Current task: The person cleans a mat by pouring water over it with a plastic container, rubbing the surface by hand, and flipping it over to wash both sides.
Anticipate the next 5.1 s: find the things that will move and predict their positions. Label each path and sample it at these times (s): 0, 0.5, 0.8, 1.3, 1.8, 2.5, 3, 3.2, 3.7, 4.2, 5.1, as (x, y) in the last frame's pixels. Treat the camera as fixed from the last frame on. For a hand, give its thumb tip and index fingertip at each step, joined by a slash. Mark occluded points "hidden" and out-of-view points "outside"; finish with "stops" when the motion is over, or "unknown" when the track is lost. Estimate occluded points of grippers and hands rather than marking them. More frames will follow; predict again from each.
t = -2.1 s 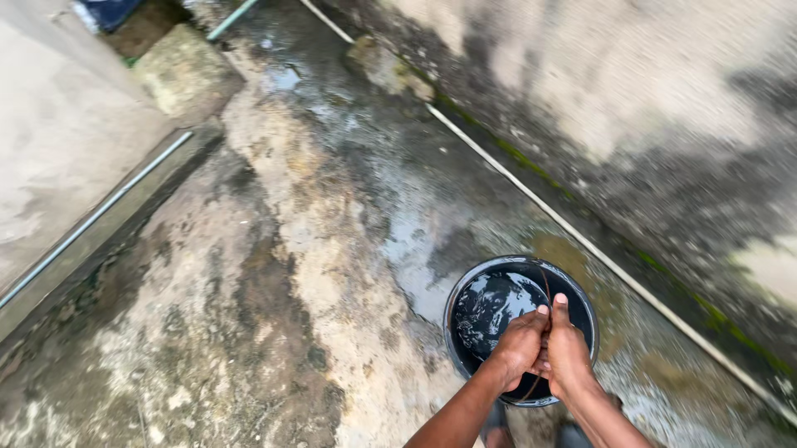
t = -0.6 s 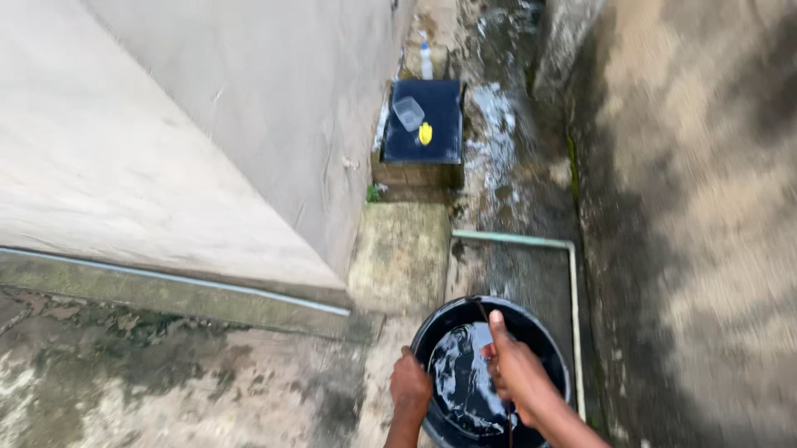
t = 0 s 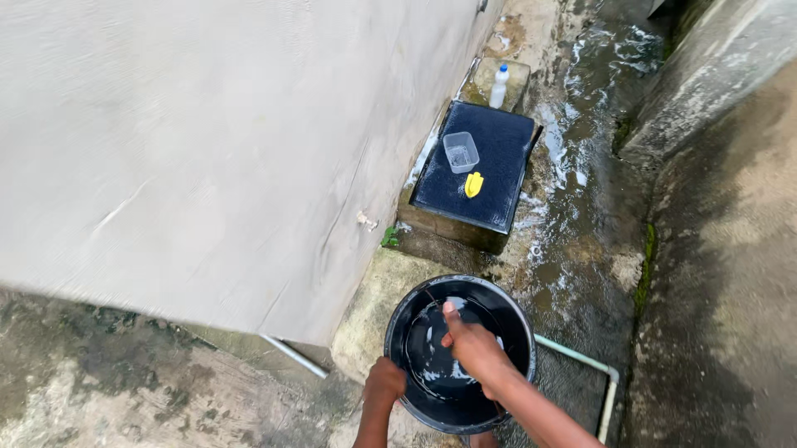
black plastic bucket: (460, 353) (432, 273) (436, 266) (425, 258) stops
clear plastic container: (461, 152) (461, 152) (461, 152) (461, 152) (450, 136) (426, 210) (413, 263) (416, 266) (463, 200) (496, 128) (484, 78)
yellow scrub brush: (473, 184) (473, 184) (473, 184) (473, 184) (473, 184) (473, 184) (473, 184) (473, 184) (473, 184) (460, 162) (452, 120)
left hand: (398, 371)/(387, 369) (387, 301)/(373, 300) (395, 293)/(383, 292) (416, 255)/(385, 259) (450, 232)/(429, 244) (434, 264)/(421, 268) (420, 272)/(412, 282) (407, 277)/(407, 286) (431, 216)/(430, 214) (471, 160)/(451, 155) (458, 108)/(449, 116)
right hand: (452, 306)/(449, 348) (423, 217)/(429, 251) (430, 218)/(440, 236) (477, 194)/(479, 201) (458, 134)/(470, 134) (446, 192)/(416, 182) (421, 247)/(411, 239) (422, 241)/(419, 250) (474, 175)/(469, 182) (511, 106)/(497, 110) (498, 65)/(490, 63)

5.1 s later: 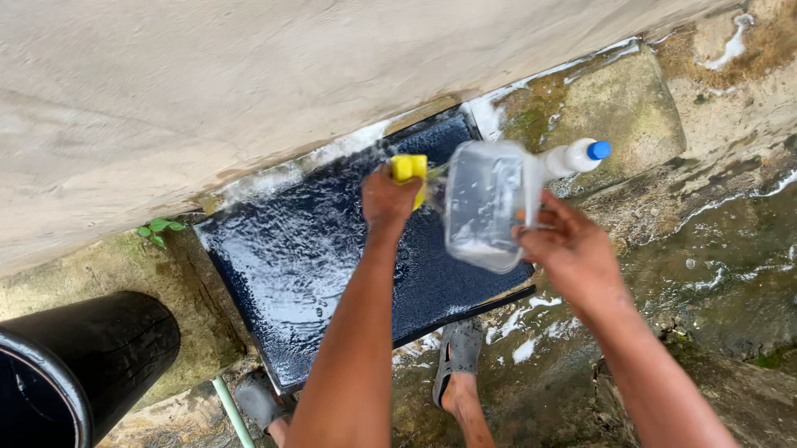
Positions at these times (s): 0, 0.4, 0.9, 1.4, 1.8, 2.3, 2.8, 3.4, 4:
clear plastic container: (492, 205) (547, 194) (583, 199) (523, 258) (326, 265) outside (30, 345) (8, 425) (275, 349)
yellow scrub brush: (408, 175) (473, 131) (496, 192) (457, 240) (274, 261) (12, 399) hidden hidden (18, 403)
left hand: (417, 178)/(397, 170) (481, 137)/(457, 145) (501, 200)/(487, 182) (456, 247)/(446, 228) (258, 248)/(269, 247) outside/(13, 398) (45, 381)/(41, 381) outside (228, 316)/(263, 299)
right hand: (516, 239)/(535, 196) (561, 218)/(591, 192) (573, 237)/(623, 190) (507, 314)/(559, 272) (362, 290)/(355, 253) (8, 383)/(24, 334) (88, 364)/(64, 324) (53, 410)/(50, 382) (324, 316)/(328, 320)

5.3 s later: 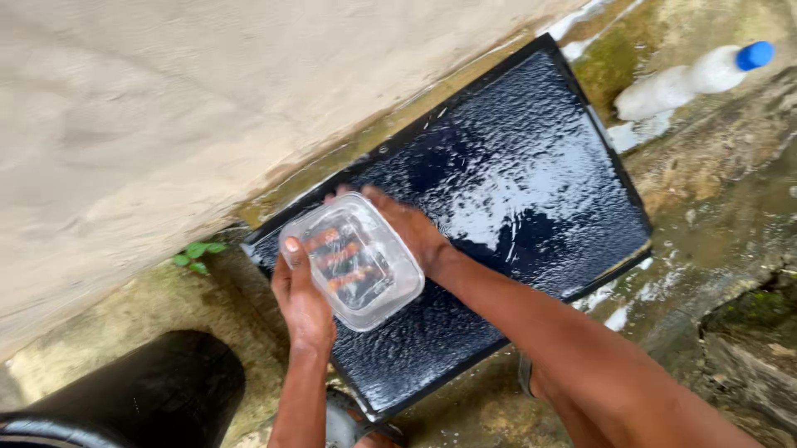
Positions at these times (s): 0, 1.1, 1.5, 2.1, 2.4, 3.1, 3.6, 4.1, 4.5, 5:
clear plastic container: (354, 260) (490, 249) (496, 271) (538, 292) (564, 285) (513, 366) (448, 359) (373, 355) (279, 312) (339, 260)
left hand: (293, 242)/(322, 235) (452, 209)/(459, 206) (465, 230)/(466, 221) (499, 259)/(511, 258) (528, 263)/(539, 249) (466, 329)/(444, 289) (383, 296)/(333, 258) (343, 359)/(350, 325) (253, 337)/(252, 302) (311, 276)/(307, 243)
right hand: (370, 229)/(351, 195) (578, 240)/(638, 223) (534, 248)/(528, 220) (604, 300)/(579, 252) (567, 325)/(560, 320) (547, 412)/(554, 355) (484, 397)/(484, 342) (433, 334)/(408, 316) (318, 370)/(314, 320) (472, 185)/(500, 129)

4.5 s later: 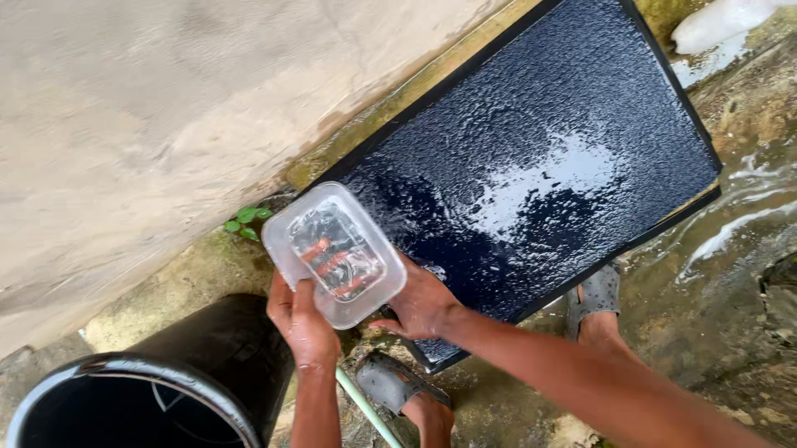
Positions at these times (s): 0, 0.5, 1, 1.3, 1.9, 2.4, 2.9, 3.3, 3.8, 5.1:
clear plastic container: (334, 254) (388, 198) (467, 128) (500, 134) (489, 172) (470, 188) (504, 215) (609, 242) (692, 216) (345, 226)
left hand: (312, 278)/(307, 245) (363, 213)/(354, 184) (446, 141)/(433, 113) (481, 143)/(470, 114) (466, 172)/(453, 155) (451, 186)/(439, 167) (480, 214)/(468, 196) (568, 227)/(565, 214) (543, 169)/(554, 174) (337, 251)/(339, 226)
right hand: (375, 315)/(365, 269) (522, 104)/(547, 41) (483, 105)/(483, 41) (551, 58)/outside (597, 198)/(668, 160) (501, 214)/(510, 167) (711, 180)/(777, 171) (647, 251)/(634, 213) (623, 271)/(764, 218) (446, 208)/(512, 160)

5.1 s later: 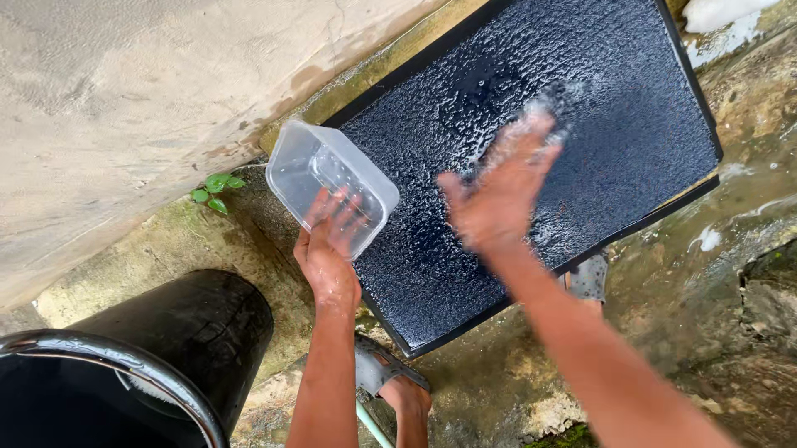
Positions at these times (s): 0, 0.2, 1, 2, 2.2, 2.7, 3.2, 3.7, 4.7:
clear plastic container: (331, 189) (295, 200) (221, 227) (287, 193) (320, 181) (335, 177) (365, 182) (370, 186) (276, 275)
left hand: (322, 215)/(325, 189) (289, 227)/(290, 203) (228, 253)/(226, 226) (299, 223)/(293, 198) (328, 206)/(322, 183) (344, 199)/(332, 181) (366, 208)/(359, 190) (378, 206)/(378, 193) (283, 295)/(293, 274)
right hand: (440, 177)/(513, 129) (335, 266)/(359, 201) (277, 272)/(267, 219) (330, 188)/(311, 130) (437, 93)/(453, 16) (552, 133)/(611, 91) (489, 206)/(509, 145) (654, 162)/(703, 115) (407, 225)/(458, 168)

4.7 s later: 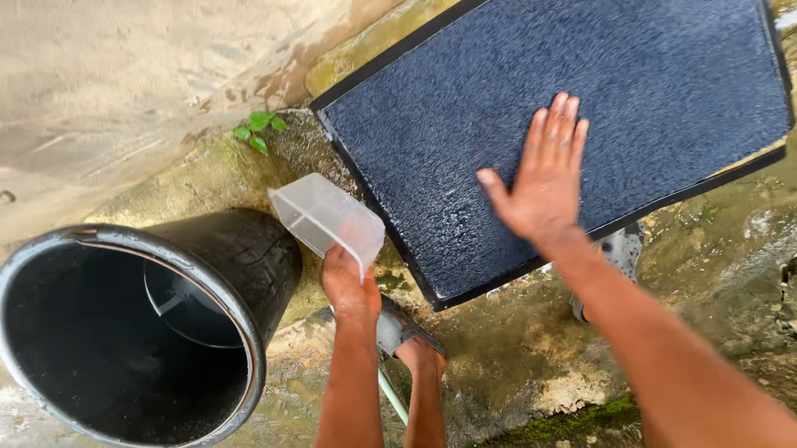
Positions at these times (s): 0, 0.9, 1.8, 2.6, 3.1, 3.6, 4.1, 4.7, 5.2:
clear plastic container: (327, 221) (317, 234) (350, 265) (389, 152) (428, 105) (419, 80) (407, 84) (404, 91) (422, 93)
left hand: (335, 242)/(343, 222) (330, 251)/(335, 238) (350, 288)/(357, 268) (409, 173)/(412, 158) (455, 114)/(468, 122) (450, 98)/(465, 114) (436, 102)/(454, 119) (427, 125)/(449, 135) (445, 117)/(461, 137)
right hand: (476, 170)/(535, 112) (372, 208)/(392, 154) (357, 175)/(346, 129) (421, 121)/(396, 60) outside (525, 20)/outside (690, 79)/(770, 45) (593, 128)/(635, 62) (674, 130)/(738, 88)

